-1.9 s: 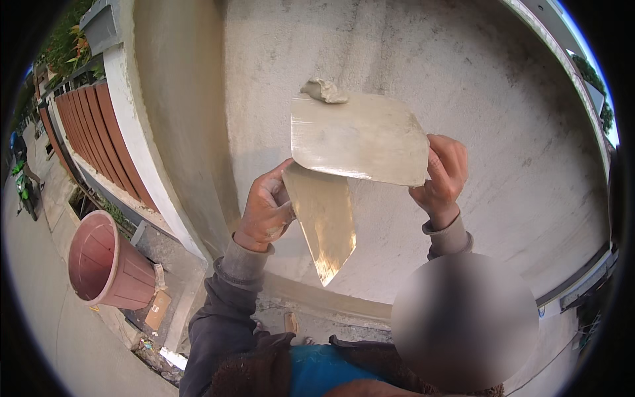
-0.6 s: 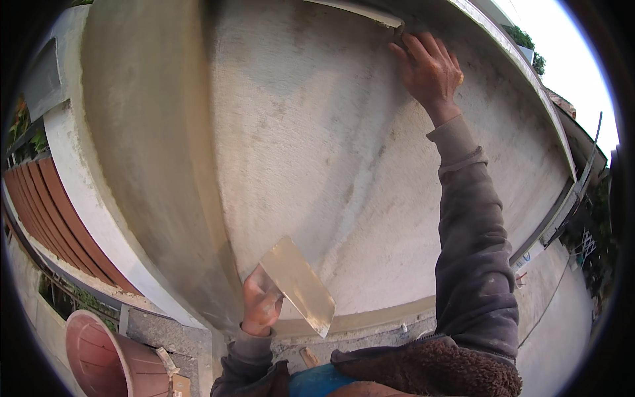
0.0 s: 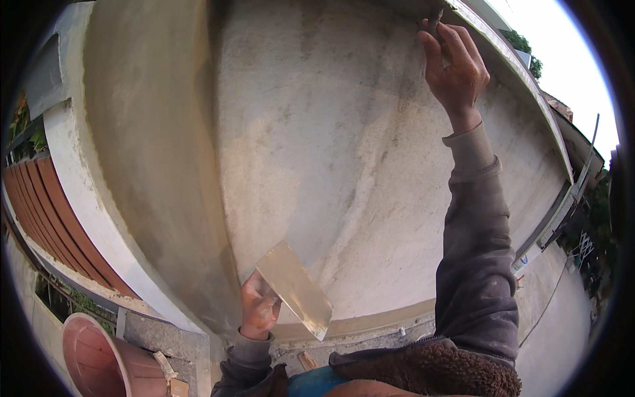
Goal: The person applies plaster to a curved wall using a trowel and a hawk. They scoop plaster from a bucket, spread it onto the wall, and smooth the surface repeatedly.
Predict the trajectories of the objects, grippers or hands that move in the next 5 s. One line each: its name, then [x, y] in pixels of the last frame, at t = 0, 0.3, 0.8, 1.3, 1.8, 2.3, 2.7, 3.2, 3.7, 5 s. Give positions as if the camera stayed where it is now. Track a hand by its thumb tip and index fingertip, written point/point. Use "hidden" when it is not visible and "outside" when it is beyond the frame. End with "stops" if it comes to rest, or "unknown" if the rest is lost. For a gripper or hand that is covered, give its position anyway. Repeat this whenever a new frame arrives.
wooden-handled masonry trowel: [429, 8] [385, 14] [411, 9] outside [331, 212] [388, 236] [354, 247] [319, 11] outside outside
rectangular metal plastering hawk: [295, 290] [297, 290] [295, 291] [287, 299] [247, 277] [251, 211] [281, 201] [288, 276] [277, 286] [276, 294]
left hand: [278, 289]/[276, 260] [283, 287]/[279, 260] [278, 286]/[277, 263] [271, 296]/[266, 270] [270, 296]/[211, 278] [246, 234]/[194, 198] [291, 227]/[251, 184] [284, 285]/[259, 245] [267, 295]/[253, 257] [264, 300]/[253, 264]
right hand: [416, 34]/[427, 29] [410, 48]/[420, 43] [413, 48]/[425, 42] [366, 24]/[378, 19] [382, 251]/[351, 277] [399, 268]/[401, 256] [391, 254]/[395, 242] [359, 63]/[372, 53] [342, 16]/[357, 9] [350, 12]/[366, 6]

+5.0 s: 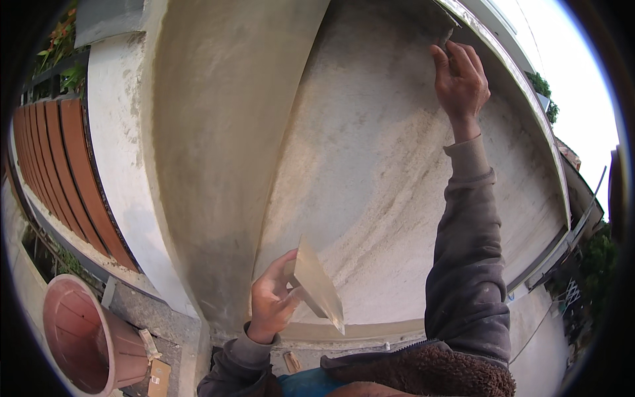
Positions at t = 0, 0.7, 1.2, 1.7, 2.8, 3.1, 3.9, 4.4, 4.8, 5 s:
wooden-handled masonry trowel: [440, 14] [408, 19] [461, 25] [356, 237] [327, 315] [286, 360] [287, 326] [310, 283] [343, 252] [355, 236]
rectangular metal plastering hawk: [319, 283] [318, 280] [320, 277] [327, 255] [249, 372] [211, 392] outside outside outside outside
left hand: [309, 288]/[295, 252] [306, 284]/[292, 251] [305, 282]/[288, 249] [333, 271]/[300, 266] outside/[199, 391] outside/[170, 396] outside outside outside outside
right hand: [432, 48]/[444, 46] [418, 50]/[430, 46] [437, 65]/[441, 61] [393, 266]/[373, 290] [372, 327]/[362, 320] [345, 368]/[334, 361] [314, 395]/[287, 381] [317, 370]/[280, 354] [341, 343]/[301, 329] [344, 313]/[305, 303]

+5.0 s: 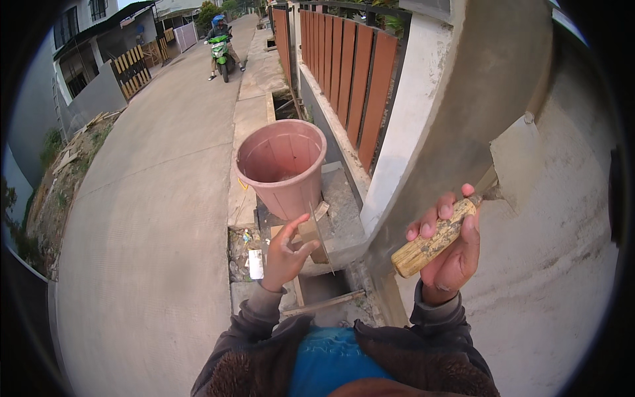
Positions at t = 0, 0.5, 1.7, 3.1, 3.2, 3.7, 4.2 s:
wooden-handled masonry trowel: [512, 167] [550, 124] [475, 186] [592, 188] [606, 145] hidden hidden
rectangular metal plastering hawk: [319, 236] [306, 249] [421, 151] [492, 249] [481, 252] [462, 240] [458, 238]
left hand: [316, 243]/[307, 215] [305, 254]/[296, 225] [421, 168]/[389, 144] [493, 237]/[504, 213] [481, 241]/[493, 220] [461, 228]/[475, 217] [454, 226]/[469, 217]
right hand: [477, 214]/[468, 185] [517, 153]/[506, 126] [461, 259]/[466, 239] [578, 243]/[589, 240] unknown

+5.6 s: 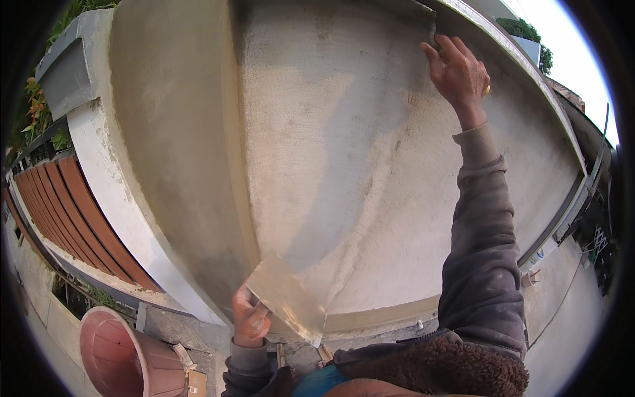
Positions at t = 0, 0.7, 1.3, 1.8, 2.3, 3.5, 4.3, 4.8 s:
wooden-handled masonry trowel: [412, 10] [511, 242] [465, 385] [454, 337] [442, 351] [445, 345] [523, 293] [541, 259]
rectangular metal plastering hawk: [288, 298] [367, 299] [425, 335] [435, 340] [428, 348] [428, 335] [523, 282] [521, 259]
left hand: [270, 297]/[265, 269] [355, 289]/[362, 282] [425, 324]/[427, 329] [434, 331]/[435, 337] [428, 340]/[425, 344] [429, 326]/[426, 330] [524, 275]/[524, 276] [519, 254]/[520, 249]
right hand: [426, 47]/[435, 41] [505, 273]/[508, 269] [461, 396]/outside [463, 357]/[463, 357] [449, 358]/[450, 356] [453, 356]/[448, 358] [522, 300]/[528, 292] [541, 284]/[533, 285]

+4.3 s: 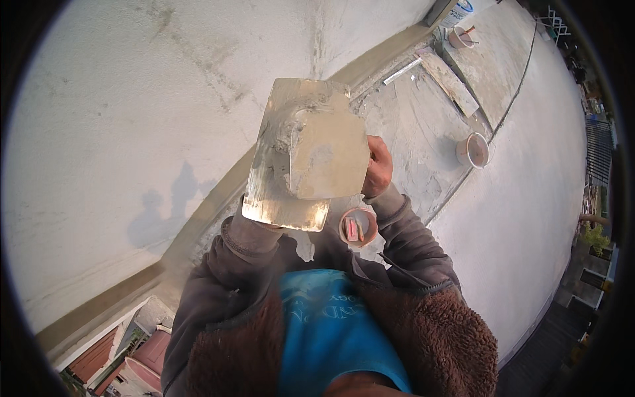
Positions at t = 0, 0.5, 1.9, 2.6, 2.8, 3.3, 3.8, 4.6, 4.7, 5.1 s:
wooden-handled masonry trowel: [327, 154] [275, 96] [110, 204] hidden hidden hidden hidden hidden hidden [39, 272]
rectangular metal plastering hawk: [283, 154] [148, 211] [92, 248] [89, 258] [90, 271] [95, 273] [96, 273] [101, 271] [94, 277] [79, 271]
left hand: [268, 142]/[294, 124] [125, 225]/[133, 188] [83, 255]/[77, 231] [78, 262]/[69, 244] [81, 274]/[73, 257] [87, 277]/[81, 261] [89, 277]/[82, 261] [94, 277]/[88, 262] [89, 284]/[82, 268] [79, 286]/[65, 265]
right hand: [338, 165]/[343, 146] [306, 195]/[285, 190] [109, 151]/[85, 168] unknown

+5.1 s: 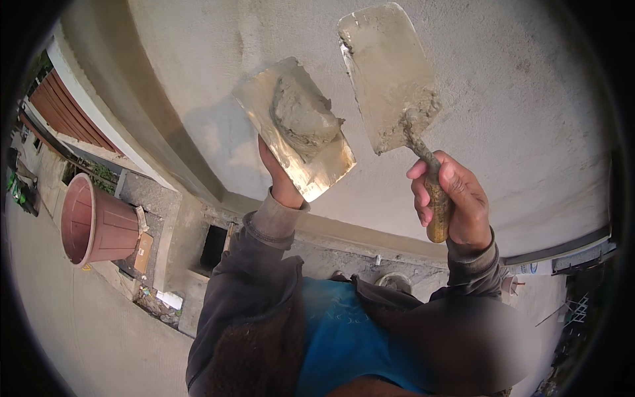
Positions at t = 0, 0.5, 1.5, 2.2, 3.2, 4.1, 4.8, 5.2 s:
wooden-handled masonry trowel: [389, 81] [414, 115] hidden hidden [492, 49] hidden hidden [405, 127]
rectangular metal plastering hawk: [296, 127] [339, 150] [315, 157] [314, 152] [344, 143] [326, 152] [339, 134] [328, 74]
left hand: [258, 122]/[291, 93] [290, 136]/[336, 114] [289, 145]/[312, 130] [281, 138]/[308, 122] [307, 137]/[341, 115] [295, 150]/[320, 134] [310, 123]/[339, 109] [298, 88]/[317, 68]
right hand: [450, 159]/[413, 178] [439, 176]/[447, 166] unknown

